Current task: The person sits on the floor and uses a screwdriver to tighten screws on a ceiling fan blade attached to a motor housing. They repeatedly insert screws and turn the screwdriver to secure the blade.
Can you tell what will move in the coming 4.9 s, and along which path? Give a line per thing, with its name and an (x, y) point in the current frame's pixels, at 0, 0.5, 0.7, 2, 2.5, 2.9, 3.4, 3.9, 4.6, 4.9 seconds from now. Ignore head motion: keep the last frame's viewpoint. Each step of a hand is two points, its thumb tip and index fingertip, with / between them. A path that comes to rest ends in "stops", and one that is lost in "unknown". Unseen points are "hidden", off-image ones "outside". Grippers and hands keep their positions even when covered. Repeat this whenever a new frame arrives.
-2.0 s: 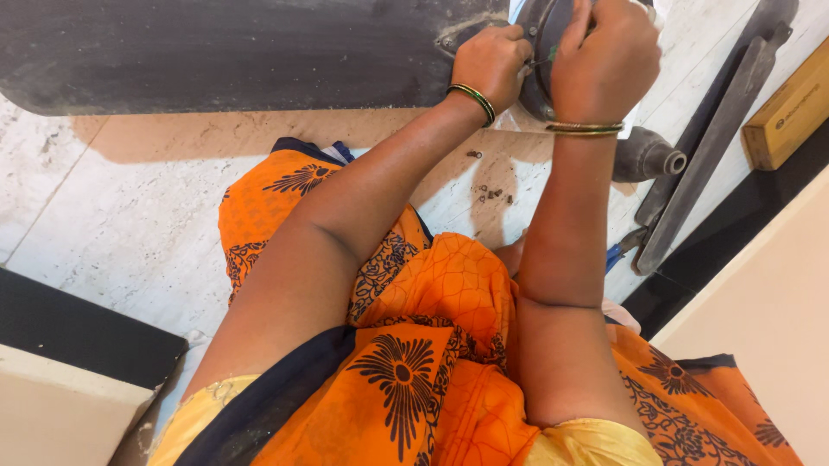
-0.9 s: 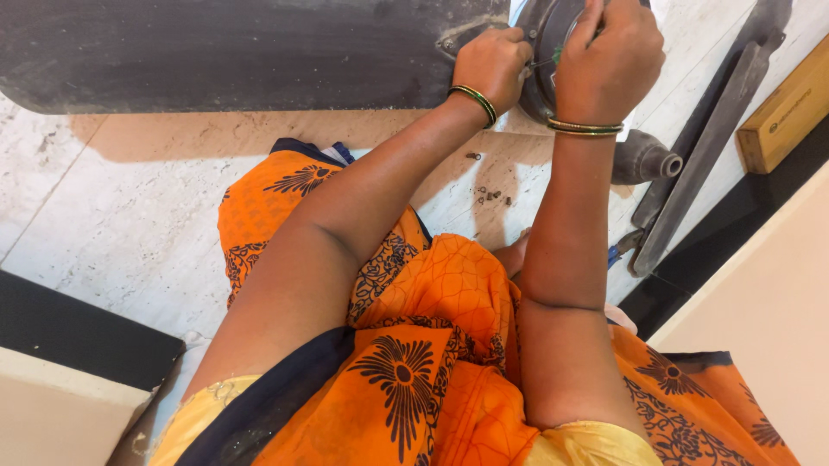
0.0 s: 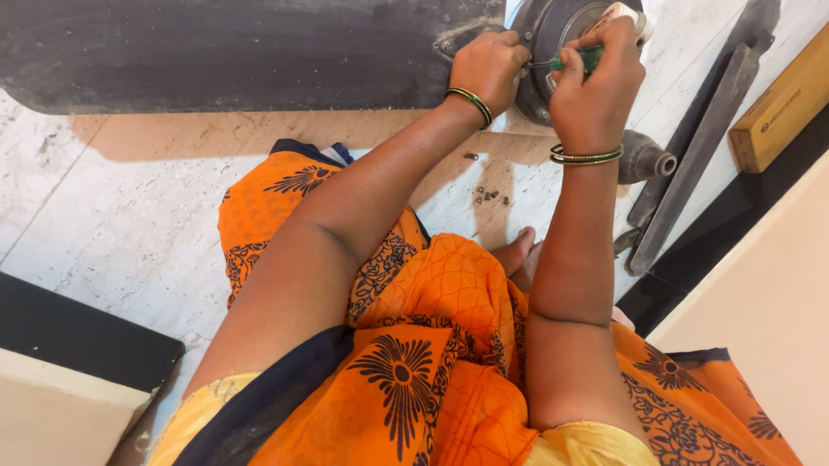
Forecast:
left hand: (516, 68)/(521, 64) (522, 68)/(522, 66) (521, 70)/(521, 68) (510, 70)/(516, 68) (519, 71)/(523, 63) (542, 72)/(546, 57) (534, 61)/(538, 61) (522, 36)/(535, 34) (508, 14)/(517, 3) (510, 13)/(517, 4)
right hand: (569, 48)/(586, 43) (568, 41)/(596, 40) (569, 66)/(584, 45) (582, 65)/(589, 57) (571, 56)/(590, 48) (566, 49)/(592, 45) (572, 67)/(581, 42) (582, 67)/(585, 59) stops

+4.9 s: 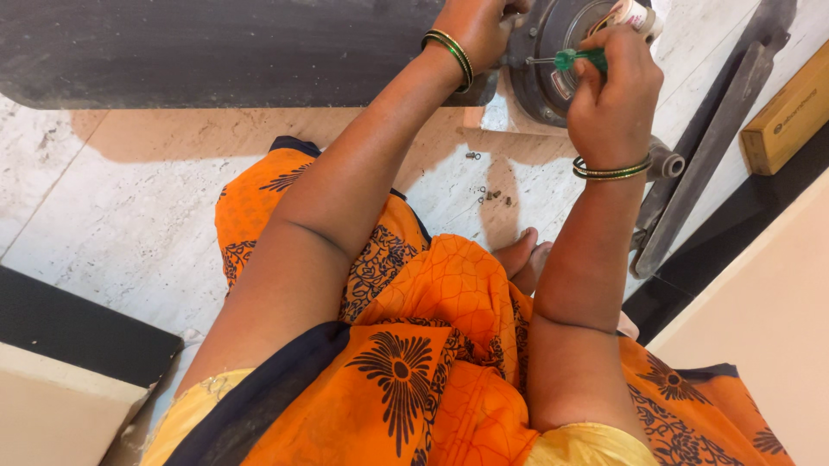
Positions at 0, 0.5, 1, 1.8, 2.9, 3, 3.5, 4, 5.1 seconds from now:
left hand: (514, 13)/(522, 4) (524, 18)/(528, 9) (552, 50)/(565, 32) (555, 64)/(565, 43) (517, 65)/(522, 57) (518, 64)/(521, 58) (518, 64)/(522, 58) (519, 65)/(523, 57) (559, 60)/(562, 43)
right hand: (587, 62)/(588, 53) (576, 69)/(575, 56) (573, 66)/(583, 54) (576, 68)/(574, 57) (603, 75)/(607, 59) (595, 79)/(598, 63) (587, 79)/(586, 65) (581, 73)/(578, 62) (568, 53)/(587, 37)

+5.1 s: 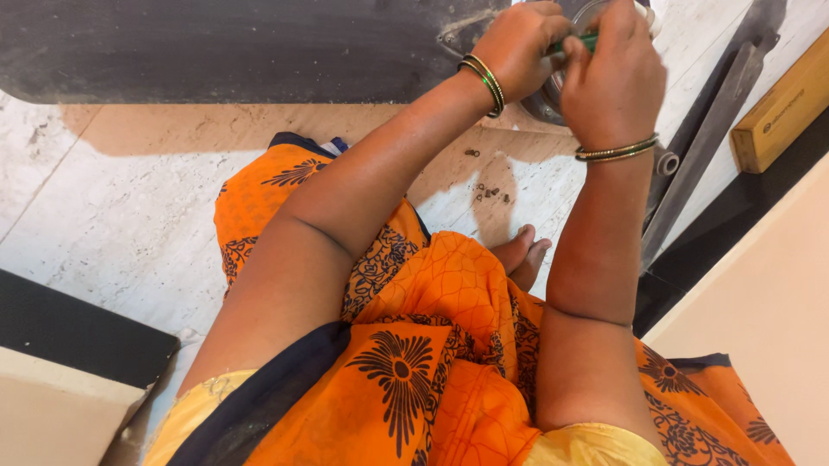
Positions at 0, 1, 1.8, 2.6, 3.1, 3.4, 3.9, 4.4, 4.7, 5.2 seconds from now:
green-handled screwdriver: (575, 44) (570, 41) (570, 47) (578, 42) (582, 35) (587, 31) (622, 31) (591, 50) (585, 50) (576, 50)
left hand: (566, 57)/(570, 39) (560, 47)/(573, 31) (571, 60)/(572, 37) (567, 58)/(574, 30) (563, 57)/(575, 29) (563, 58)/(576, 26) (527, 53)/(525, 51) (525, 52)/(527, 53) (526, 54)/(526, 54) (536, 42)/(547, 32)
right hand: (578, 49)/(597, 33) (569, 51)/(594, 28) (583, 53)/(589, 42) (592, 54)/(596, 39) (593, 47)/(599, 26) (590, 37)/(602, 24) (634, 44)/(644, 29) (605, 58)/(611, 44) (599, 61)/(604, 46) (575, 54)/(593, 43)

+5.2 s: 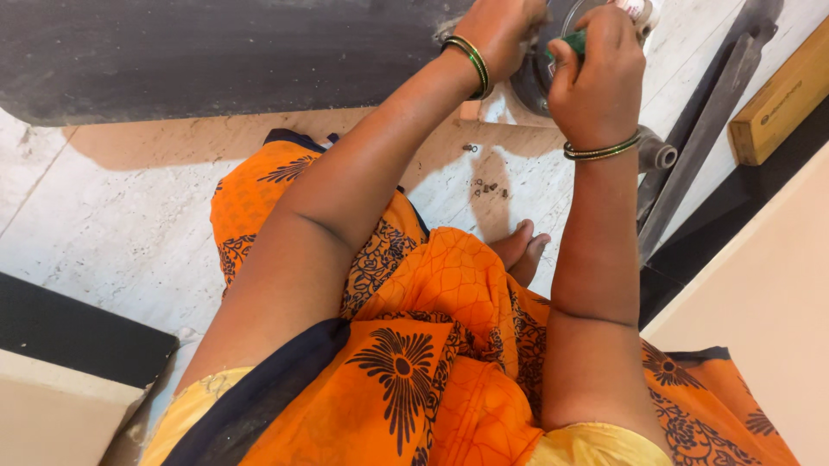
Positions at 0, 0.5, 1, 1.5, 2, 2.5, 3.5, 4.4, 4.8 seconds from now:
green-handled screwdriver: (569, 45) (576, 37) (576, 45) (555, 42) (545, 39) (556, 42) (553, 52) stops
left hand: (530, 36)/(540, 26) (553, 59)/(567, 34) (553, 55)/(572, 35) (461, 86)/(463, 91) (363, 71)/(359, 73) (372, 70)/(369, 78) stops
right hand: (568, 50)/(585, 38) (587, 33)/(603, 30) (594, 55)/(589, 28) (578, 44)/(576, 36) (558, 27)/(566, 14) (571, 46)/(571, 19) (561, 48)/(565, 32) (573, 38)/(583, 29) (570, 46)/(567, 28)

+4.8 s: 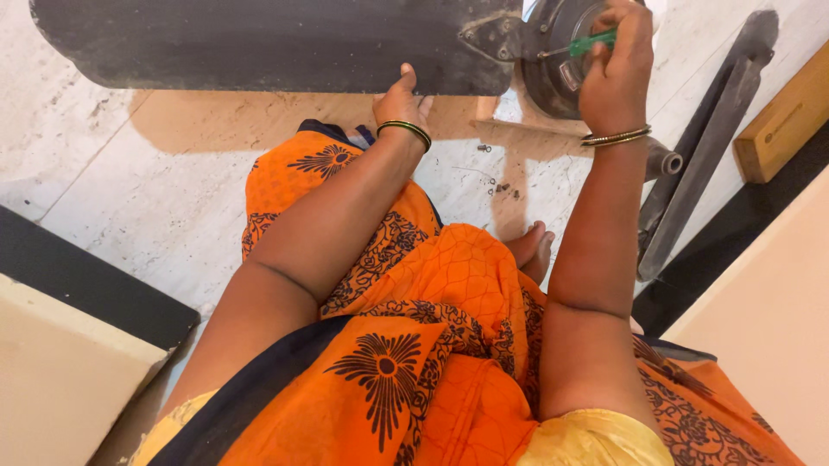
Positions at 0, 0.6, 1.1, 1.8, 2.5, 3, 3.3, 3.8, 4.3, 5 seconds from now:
right hand: (604, 46)/(603, 27) (591, 28)/(609, 31) (600, 41)/(609, 5) (596, 45)/(603, 1) (595, 46)/(592, 6) (596, 30)/(612, 30) (597, 48)/(604, 5) (601, 41)/(608, 30) (596, 39)/(599, 31) (602, 51)/(602, 15)

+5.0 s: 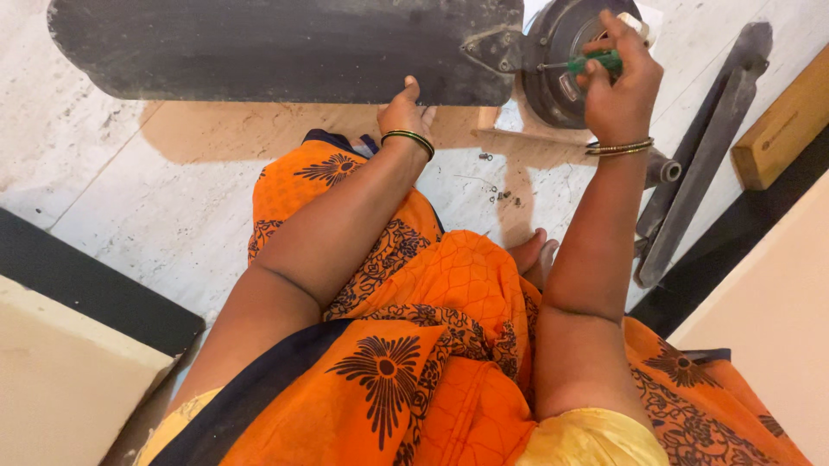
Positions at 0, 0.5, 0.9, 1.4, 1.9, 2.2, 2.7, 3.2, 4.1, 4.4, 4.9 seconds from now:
right hand: (598, 59)/(598, 25) (600, 61)/(603, 33) (595, 50)/(601, 37) (596, 66)/(606, 32) (595, 57)/(611, 49) (604, 52)/(614, 39) (608, 45)/(617, 38) (601, 64)/(603, 39) (592, 56)/(598, 44) (597, 50)/(612, 50) (595, 55)/(603, 26)

